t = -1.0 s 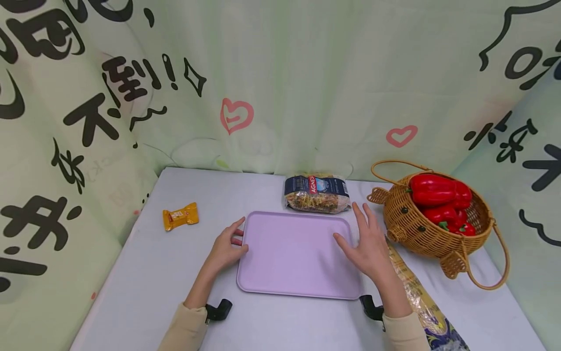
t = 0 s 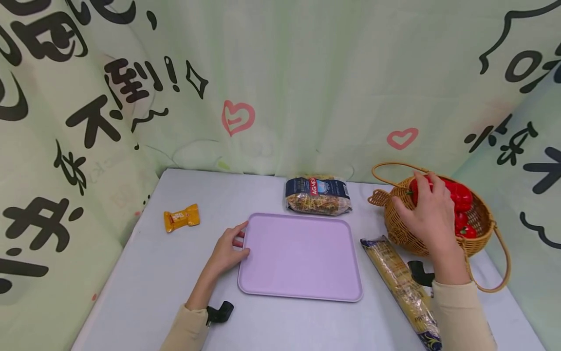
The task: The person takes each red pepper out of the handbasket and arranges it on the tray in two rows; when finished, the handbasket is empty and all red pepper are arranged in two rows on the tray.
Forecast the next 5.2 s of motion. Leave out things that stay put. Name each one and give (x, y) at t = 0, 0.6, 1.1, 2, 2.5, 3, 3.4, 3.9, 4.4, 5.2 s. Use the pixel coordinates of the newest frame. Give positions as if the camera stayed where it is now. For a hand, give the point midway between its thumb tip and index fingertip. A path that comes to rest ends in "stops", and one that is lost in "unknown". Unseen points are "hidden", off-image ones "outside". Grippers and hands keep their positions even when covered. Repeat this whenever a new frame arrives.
red bell pepper: (426, 190) (430, 192) (429, 192) (429, 192) (433, 191) (418, 186) (399, 188) (366, 195) (336, 205) (301, 215)
right hand: (411, 185) (421, 191) (429, 190) (436, 185) (442, 185) (430, 184) (413, 184) (380, 191) (350, 202) (315, 212)

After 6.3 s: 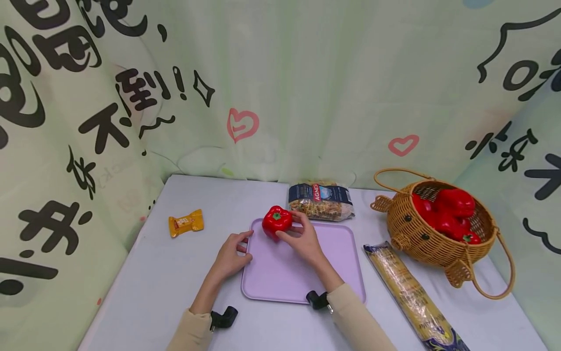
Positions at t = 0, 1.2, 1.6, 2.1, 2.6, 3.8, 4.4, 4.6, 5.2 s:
right hand: (291, 220) (282, 223) (284, 223) (284, 222) (284, 221) (326, 215) (353, 211) (361, 208) (395, 201)

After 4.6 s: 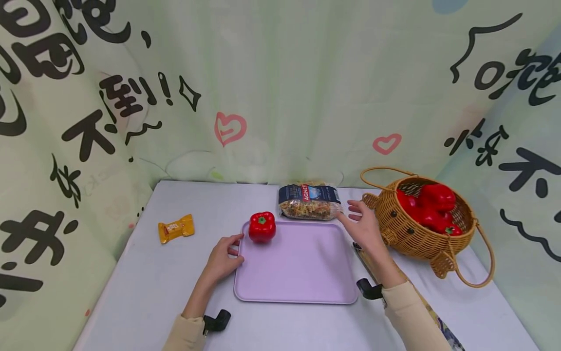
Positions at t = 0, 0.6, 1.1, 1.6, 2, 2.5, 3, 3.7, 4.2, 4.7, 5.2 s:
red bell pepper: (432, 219) (432, 219) (432, 219) (432, 219) (432, 219) (431, 216) (428, 217) (427, 205) (423, 197) (412, 193) (394, 194)
right hand: (349, 206) (381, 198) (404, 194) (414, 199) (422, 205) (427, 212) (428, 210) (437, 194) (441, 190) (432, 187) (412, 188)

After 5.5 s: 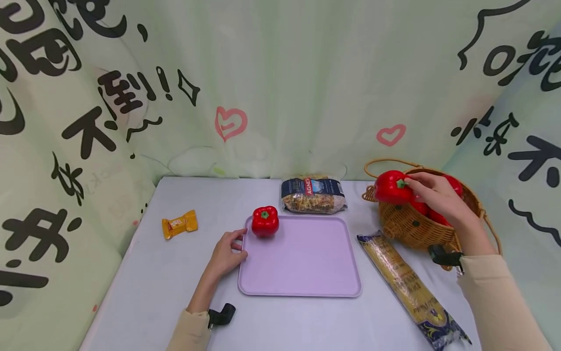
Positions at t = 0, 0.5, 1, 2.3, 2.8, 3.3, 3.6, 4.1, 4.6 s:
red bell pepper: (393, 188) (378, 192) (368, 199) (331, 212) (319, 215) (302, 218) (297, 219) (294, 219) (290, 218)
right hand: (410, 180) (394, 184) (383, 191) (347, 203) (334, 205) (317, 208) (312, 209) stops

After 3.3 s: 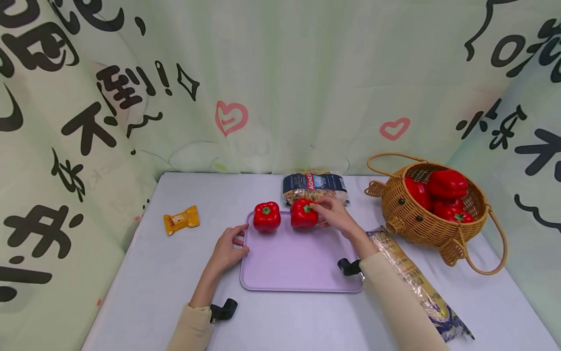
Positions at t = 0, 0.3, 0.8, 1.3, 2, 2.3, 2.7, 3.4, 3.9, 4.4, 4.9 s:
red bell pepper: (304, 214) (299, 215) (296, 215) stops
right hand: (319, 204) (314, 205) (310, 206) (310, 205) (317, 202) (331, 197) (347, 192) (363, 186) (374, 179) (389, 172) (419, 162)

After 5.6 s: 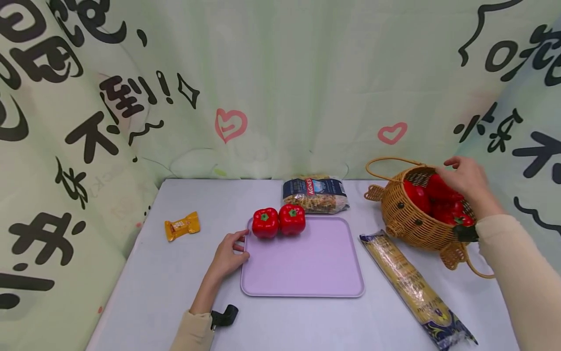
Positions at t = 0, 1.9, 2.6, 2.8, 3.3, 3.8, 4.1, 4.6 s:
red bell pepper: (444, 189) (449, 199) (452, 201) (450, 199) (441, 192) (437, 190) stops
right hand: (446, 166) (450, 182) (456, 182) (454, 180) (450, 175) stops

